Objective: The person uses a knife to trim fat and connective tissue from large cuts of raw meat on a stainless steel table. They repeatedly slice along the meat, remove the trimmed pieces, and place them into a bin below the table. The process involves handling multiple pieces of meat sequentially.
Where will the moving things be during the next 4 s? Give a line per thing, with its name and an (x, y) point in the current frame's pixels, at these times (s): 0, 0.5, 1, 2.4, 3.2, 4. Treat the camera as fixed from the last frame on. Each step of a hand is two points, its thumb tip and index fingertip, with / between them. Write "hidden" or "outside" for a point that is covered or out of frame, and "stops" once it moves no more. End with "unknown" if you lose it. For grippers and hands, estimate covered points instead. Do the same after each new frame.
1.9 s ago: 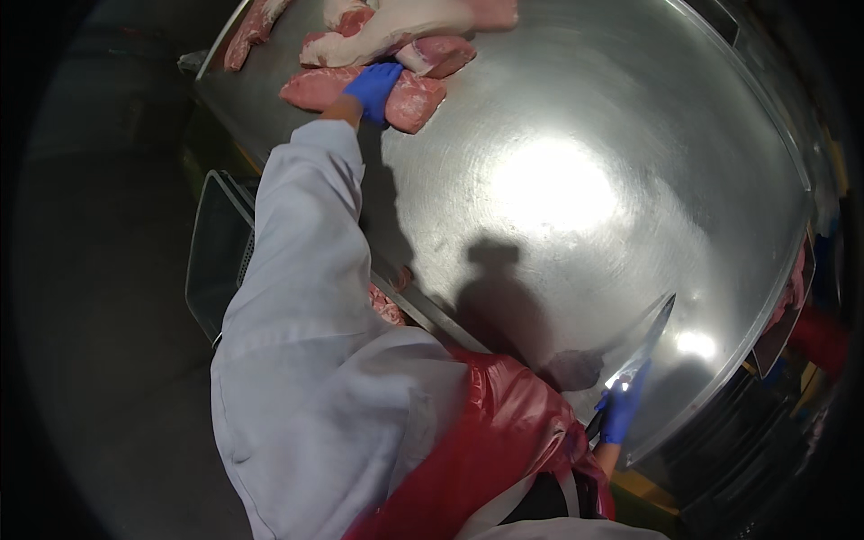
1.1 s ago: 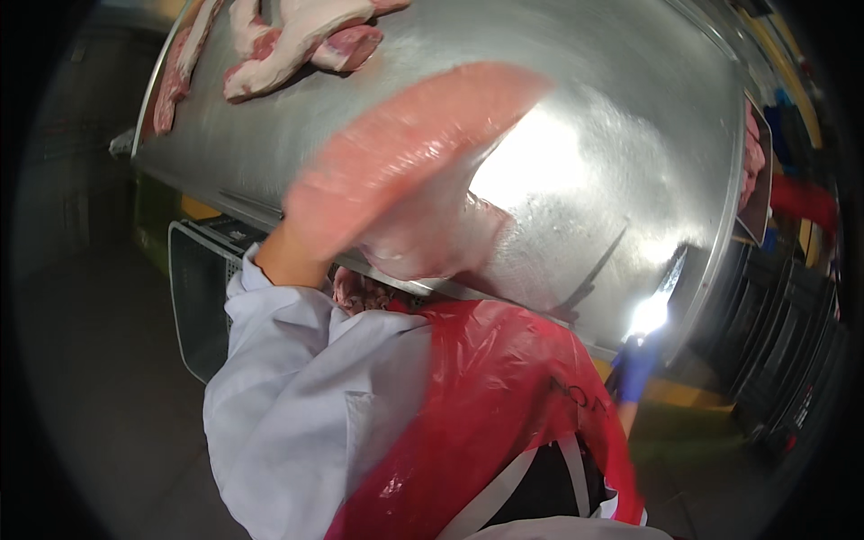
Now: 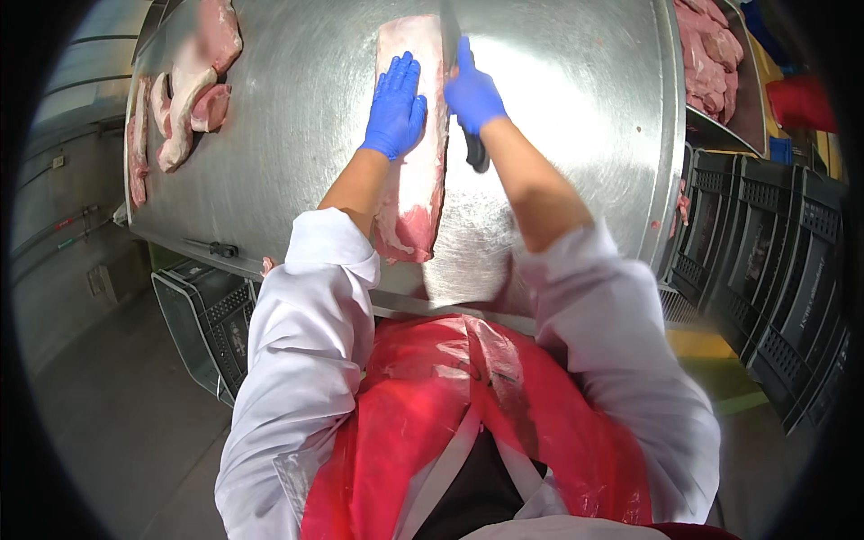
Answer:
large black-handled knife: (456, 78) (457, 71) (456, 152) (592, 259) (493, 185) (480, 270)
long raw pork loin: (416, 142) (417, 135) (418, 159) (453, 209) (452, 227) (444, 219)
long strip of pink meat: hidden hidden hidden hidden (446, 113) (357, 227)
left hand: (422, 95)/(415, 60) (422, 91)/(415, 57) (421, 86)/(415, 54) (461, 122)/(445, 121) (447, 108)/(438, 102) (277, 114)/(278, 108)
right hand: (450, 78)/(471, 40) (451, 83)/(461, 49) (454, 161)/(468, 115) (584, 267)/(612, 221) (516, 200)/(476, 156) (500, 270)/(455, 242)

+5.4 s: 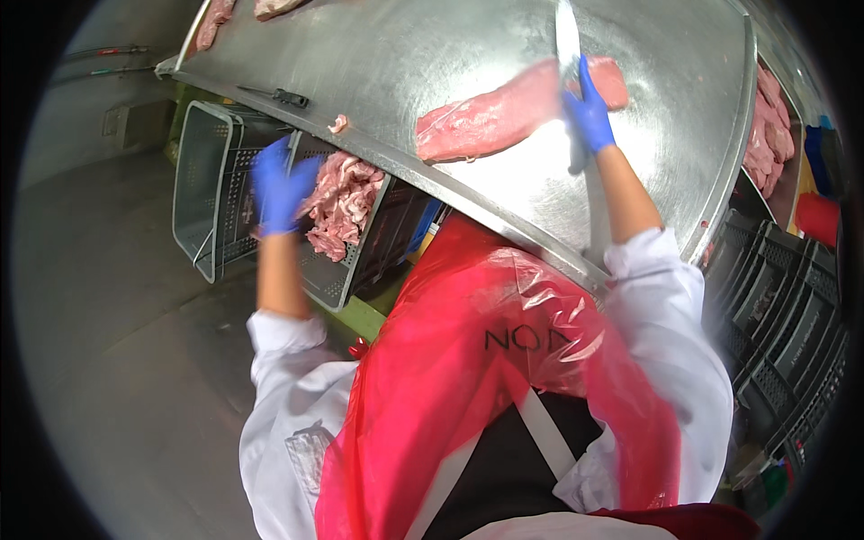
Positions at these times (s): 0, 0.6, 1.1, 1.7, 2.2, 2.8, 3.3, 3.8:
large black-handled knife: (572, 74) (659, 223) (659, 266) (650, 216) (646, 187) (622, 131) (581, 183) hidden
long raw pork loin: (513, 113) (549, 88) (568, 104) (569, 97) (564, 93) (566, 98) (560, 86) (560, 86)
left hand: (315, 163)/(291, 143) (540, 128)/(553, 130) (607, 182)/(614, 176) (625, 120)/(617, 110) (608, 115)/(602, 108) (617, 105)/(616, 99) (619, 87)/(619, 89) (657, 122)/(657, 120)
right hand: (567, 93)/(582, 57) (645, 234)/(675, 218) (646, 273)/(676, 263) (644, 216)/(670, 199) (640, 183)/(667, 165) (615, 148)/(631, 123) (584, 178)/(600, 144) (567, 141)/(584, 123)

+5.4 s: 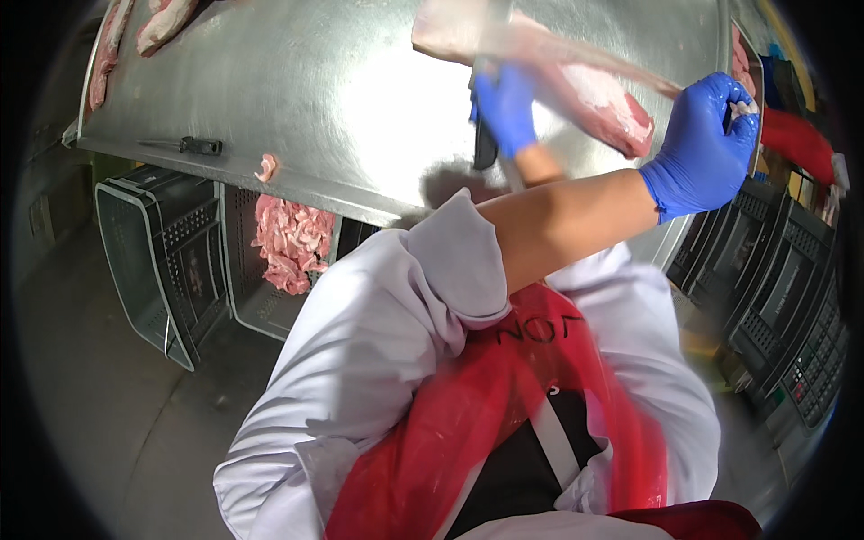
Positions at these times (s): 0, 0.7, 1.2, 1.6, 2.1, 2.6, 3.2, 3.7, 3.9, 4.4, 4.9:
large black-handled knife: (483, 84) (425, 121) (437, 166) (608, 186) (586, 142) (479, 52) (589, 125) (509, 123) (445, 67) (434, 121) (626, 154)
wide strip of fatty membrane: (601, 61) (575, 42) (786, 167) (831, 232) hidden hidden hidden hidden hidden hidden hidden
small scrap of fat: hidden hidden hidden hidden hidden hidden (455, 68) (442, 78) (392, 101) (266, 182) hidden
right hand: (479, 76)/(487, 51) (420, 124)/(427, 102) (441, 190)/(427, 130) (600, 215)/(629, 171) (585, 199)/(591, 176) (509, 71)/(476, 31) (603, 162)/(602, 114) (528, 145)/(513, 100) (465, 101)/(455, 54) (441, 143)/(439, 94) (617, 162)/(641, 145)

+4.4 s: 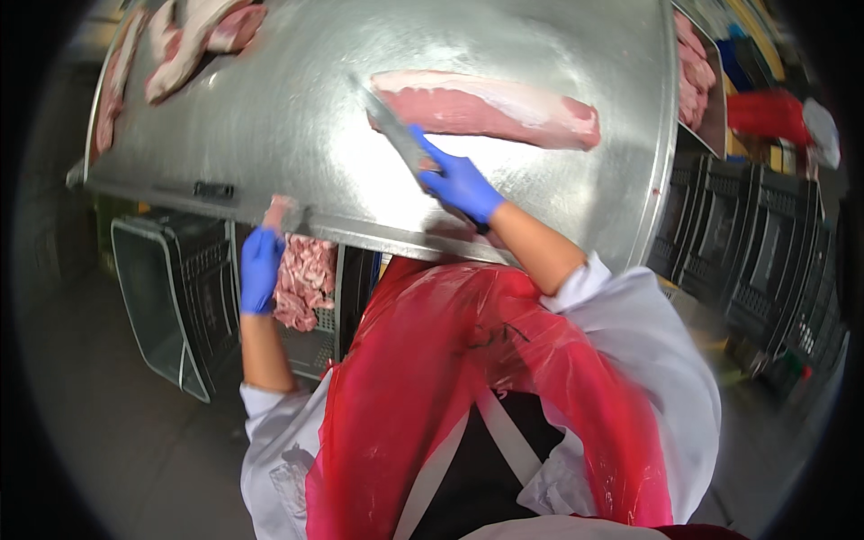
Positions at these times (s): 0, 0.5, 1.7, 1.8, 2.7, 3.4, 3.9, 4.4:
large black-handled knife: (416, 155) (588, 162) (589, 140) (585, 128) (558, 114) (534, 106) (549, 158) (511, 121)
long raw pork loin: (483, 108) (483, 108) (504, 121) (505, 121) (503, 123) (454, 124) stops
thin strip of fatty membrane: hidden hidden hidden hidden (546, 86) (524, 66) (501, 63) (507, 61)
left hand: (271, 229)/(282, 237) (337, 148)/(326, 118) (549, 88)/(526, 92) (549, 89)/(527, 94) (542, 85)/(534, 91) (531, 43)/(528, 48) (501, 20)/(505, 25) (507, 17)/(514, 19)
right hand: (423, 173)/(419, 132) (580, 170)/(602, 152) (585, 149)/(604, 124) (580, 138)/(599, 114) (558, 135)/(560, 101) (542, 123)/(536, 91) (555, 165)/(542, 128) (521, 136)/(506, 97)

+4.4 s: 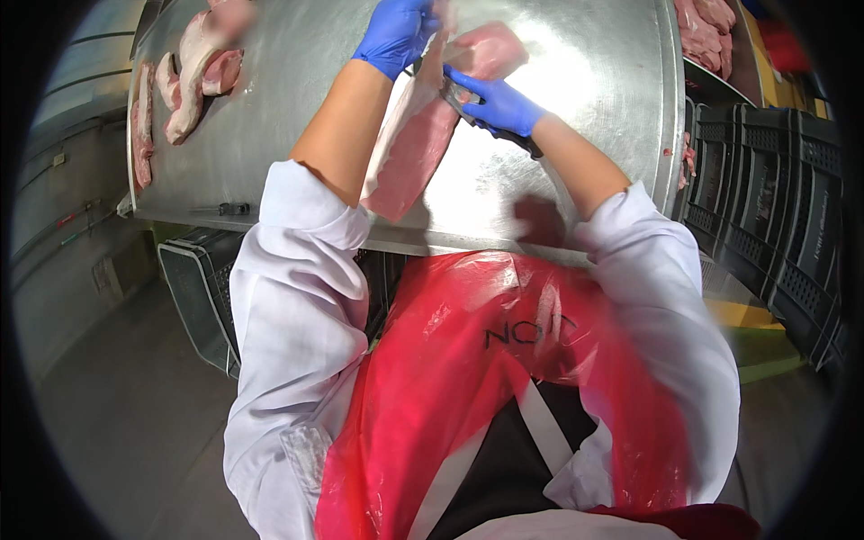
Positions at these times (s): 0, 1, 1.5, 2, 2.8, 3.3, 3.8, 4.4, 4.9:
large black-handled knife: (464, 103) (429, 132) (424, 164) (402, 165) (376, 196) (398, 236) (532, 204) (492, 68) (481, 30)
thin strip of fatty membrane: (437, 43) (382, 73) (346, 98) (303, 133) (233, 200) (407, 141) (750, 137) hidden hidden
left hand: outside (330, 1)/outside (259, 25)/(269, 12) (199, 58)/(203, 43) (98, 174)/(97, 160) unknown
right hand: (478, 116)/(454, 78) (443, 148)/(429, 111) (429, 169)/(411, 130) (409, 173)/(393, 137) (383, 204)/(364, 174) (419, 247)/(388, 213) (543, 237)/(537, 182) (488, 75)/(501, 31) (497, 49)/(473, 11)

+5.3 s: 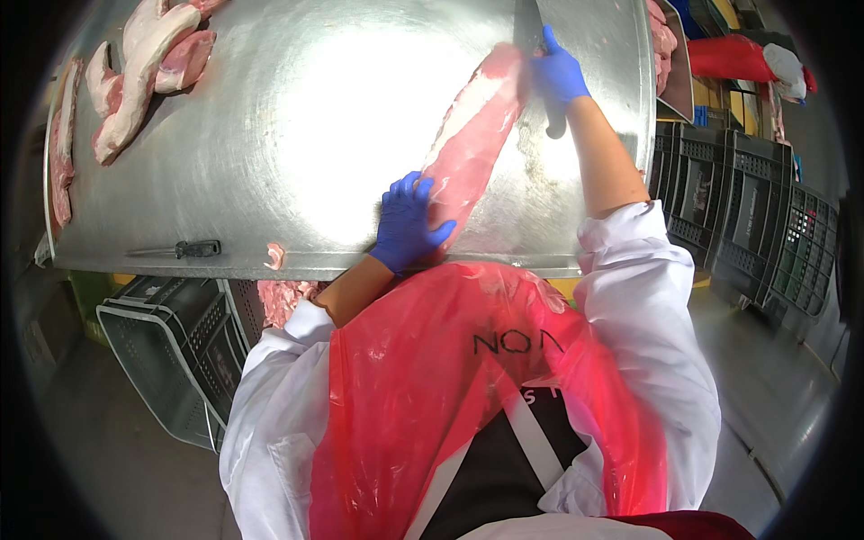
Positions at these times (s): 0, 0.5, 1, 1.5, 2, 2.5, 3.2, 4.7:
large black-handled knife: (536, 47) (519, 97) (562, 198) (577, 155) (511, 104) (553, 150) (549, 153) (482, 168)
long raw pork loin: (470, 146) (468, 148) (475, 173) (460, 165) (475, 173) (482, 174) (478, 172) (457, 176)
strip of fatty edge trim: hidden hidden hidden hidden hidden (491, 82) (496, 82) (505, 125)
left hand: (450, 223)/(432, 180) (449, 221)/(436, 180) (447, 183)/(431, 161) (460, 88)/(443, 91) (479, 89)/(476, 95) (498, 85)/(486, 87) (504, 66)/(495, 66) (569, 51)/(553, 54)
right hand: (535, 56)/(543, 27) (515, 104)/(520, 82) (570, 219)/(567, 169) (574, 172)/(588, 134) (516, 117)/(522, 77) (566, 162)/(543, 122) (560, 161)/(535, 122) (489, 181)/(478, 135)

